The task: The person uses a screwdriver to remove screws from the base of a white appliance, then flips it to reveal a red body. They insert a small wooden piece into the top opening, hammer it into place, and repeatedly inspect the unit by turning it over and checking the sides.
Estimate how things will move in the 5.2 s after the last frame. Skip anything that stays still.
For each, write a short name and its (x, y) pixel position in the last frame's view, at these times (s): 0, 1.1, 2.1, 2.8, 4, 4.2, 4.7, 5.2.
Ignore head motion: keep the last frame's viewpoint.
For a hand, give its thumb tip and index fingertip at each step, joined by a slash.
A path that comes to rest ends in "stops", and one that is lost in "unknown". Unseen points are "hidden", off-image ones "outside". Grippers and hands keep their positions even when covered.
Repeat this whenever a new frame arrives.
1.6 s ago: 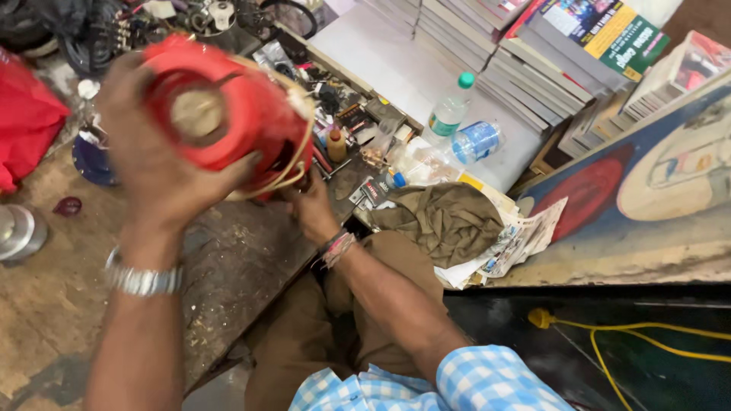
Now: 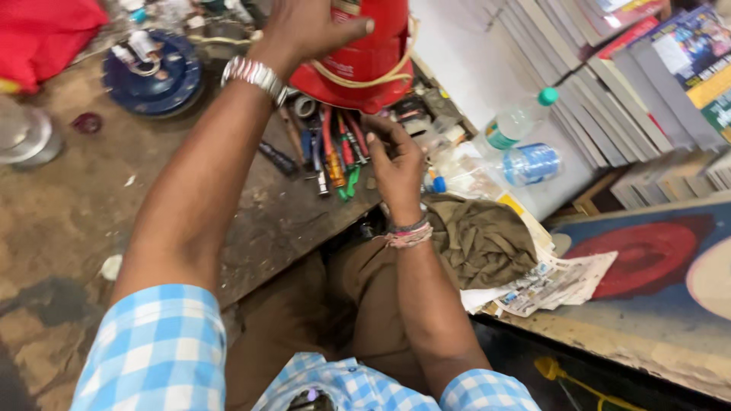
red mixer grinder base with cord: (360, 46) (346, 36) stops
small round white plastic coupler: (112, 267) (103, 266) (243, 188) hidden (244, 228) (243, 233) (345, 189) hidden
left hand: (363, 31)/(344, 8) (138, 246)/(114, 238) (272, 193)/(243, 156) (282, 195)/(254, 147) (256, 227)/(235, 189) (253, 226)/(240, 190) (265, 240)/(242, 206) (254, 239)/(236, 213)
right hand: (371, 133)/(369, 117) (293, 196)/(284, 184) (281, 180)/(274, 172) (283, 180)/(282, 170) (274, 209)/(263, 179) (262, 235)/(247, 216) (353, 195)/(357, 184) (354, 204)/(362, 194)

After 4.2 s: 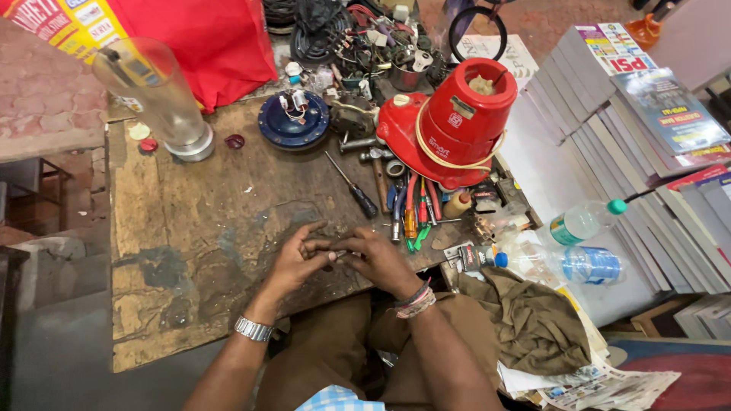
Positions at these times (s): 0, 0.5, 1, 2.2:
small round white plastic coupler: (333, 256) (417, 245) hidden (457, 234)
left hand: (329, 256)/(327, 224) (332, 272)/(325, 238) (322, 269)/(316, 243) (374, 228)/(366, 190)
right hand: (341, 264)/(335, 244) (418, 255)/(423, 246) (417, 263)/(425, 256) (396, 265)/(400, 250)

